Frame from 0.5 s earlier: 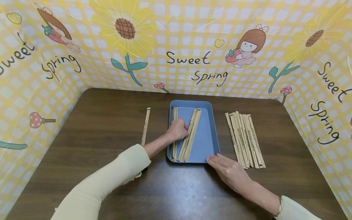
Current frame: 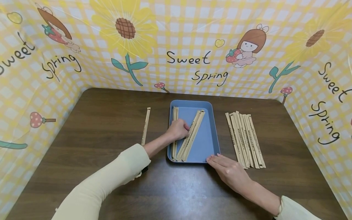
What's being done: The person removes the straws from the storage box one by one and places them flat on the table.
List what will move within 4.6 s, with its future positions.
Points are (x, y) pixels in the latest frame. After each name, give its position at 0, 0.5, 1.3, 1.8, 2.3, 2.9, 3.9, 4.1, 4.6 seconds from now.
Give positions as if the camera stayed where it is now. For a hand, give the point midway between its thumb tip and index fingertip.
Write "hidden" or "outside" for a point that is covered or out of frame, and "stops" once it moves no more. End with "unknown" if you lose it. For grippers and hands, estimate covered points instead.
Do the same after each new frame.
paper-wrapped straw: (188, 134) (188, 135) (187, 128) (177, 124) (153, 123) (142, 127) (141, 133) stops
left hand: (183, 133) (180, 135) (182, 128) (171, 119) (149, 120) (138, 125) (136, 131) (136, 131) (158, 125)

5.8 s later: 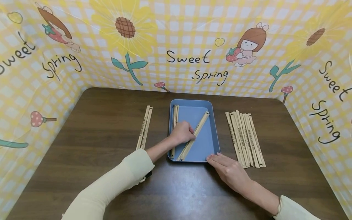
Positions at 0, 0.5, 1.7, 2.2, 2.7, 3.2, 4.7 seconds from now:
paper-wrapped straw: (193, 136) (191, 133) (150, 125) (140, 128) stops
left hand: (187, 137) (185, 133) (145, 125) (136, 128) (135, 132) (135, 132) (186, 134)

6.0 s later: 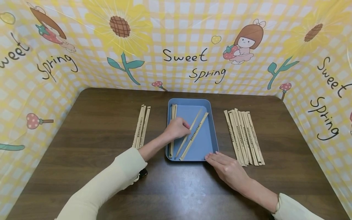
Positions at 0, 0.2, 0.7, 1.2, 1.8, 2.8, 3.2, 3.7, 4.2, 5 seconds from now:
paper-wrapped straw: (189, 131) (187, 126) (167, 124) (152, 124) (136, 127) stops
left hand: (184, 131) (180, 127) (162, 123) (147, 124) (132, 126) (135, 125) (157, 121) (177, 125) (185, 133) (184, 138)

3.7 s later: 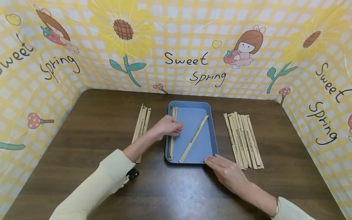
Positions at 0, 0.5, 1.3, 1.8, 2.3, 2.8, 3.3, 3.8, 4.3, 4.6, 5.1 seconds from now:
paper-wrapped straw: (194, 139) (194, 139) (194, 138) (188, 129) (164, 125) (143, 126) (134, 130) stops
left hand: (177, 127) (185, 135) (184, 140) (181, 130) (159, 125) (138, 126) (130, 130) (129, 132) (136, 125) (153, 123) (169, 123)

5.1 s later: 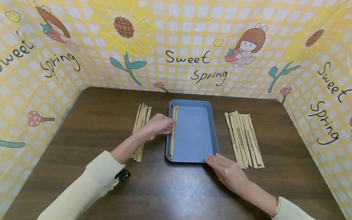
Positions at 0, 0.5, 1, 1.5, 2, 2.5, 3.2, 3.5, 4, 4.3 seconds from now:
paper-wrapped straw: (175, 132) (176, 132) (181, 134) (186, 136) (187, 136) (186, 131) (166, 126) (154, 126) (138, 125) (134, 127)
left hand: (169, 122) (173, 127) (177, 129) (179, 135) (179, 136) (180, 131) (161, 125) (150, 125) (135, 124) (130, 125)

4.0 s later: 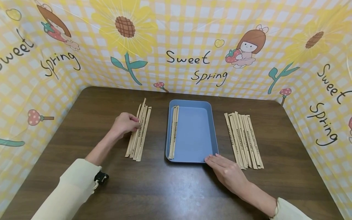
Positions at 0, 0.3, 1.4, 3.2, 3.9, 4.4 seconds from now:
paper-wrapped straw: (172, 132) (172, 132) (172, 132) (174, 133) (182, 133) (184, 133)
paper-wrapped straw: (174, 132) (174, 132) (174, 132) (176, 133) (183, 133) (185, 133)
paper-wrapped straw: (175, 132) (175, 132) (175, 132) (178, 133) (185, 133) (187, 133)
left hand: (135, 124) (130, 125) (130, 125) (175, 121) (177, 121) (178, 130)

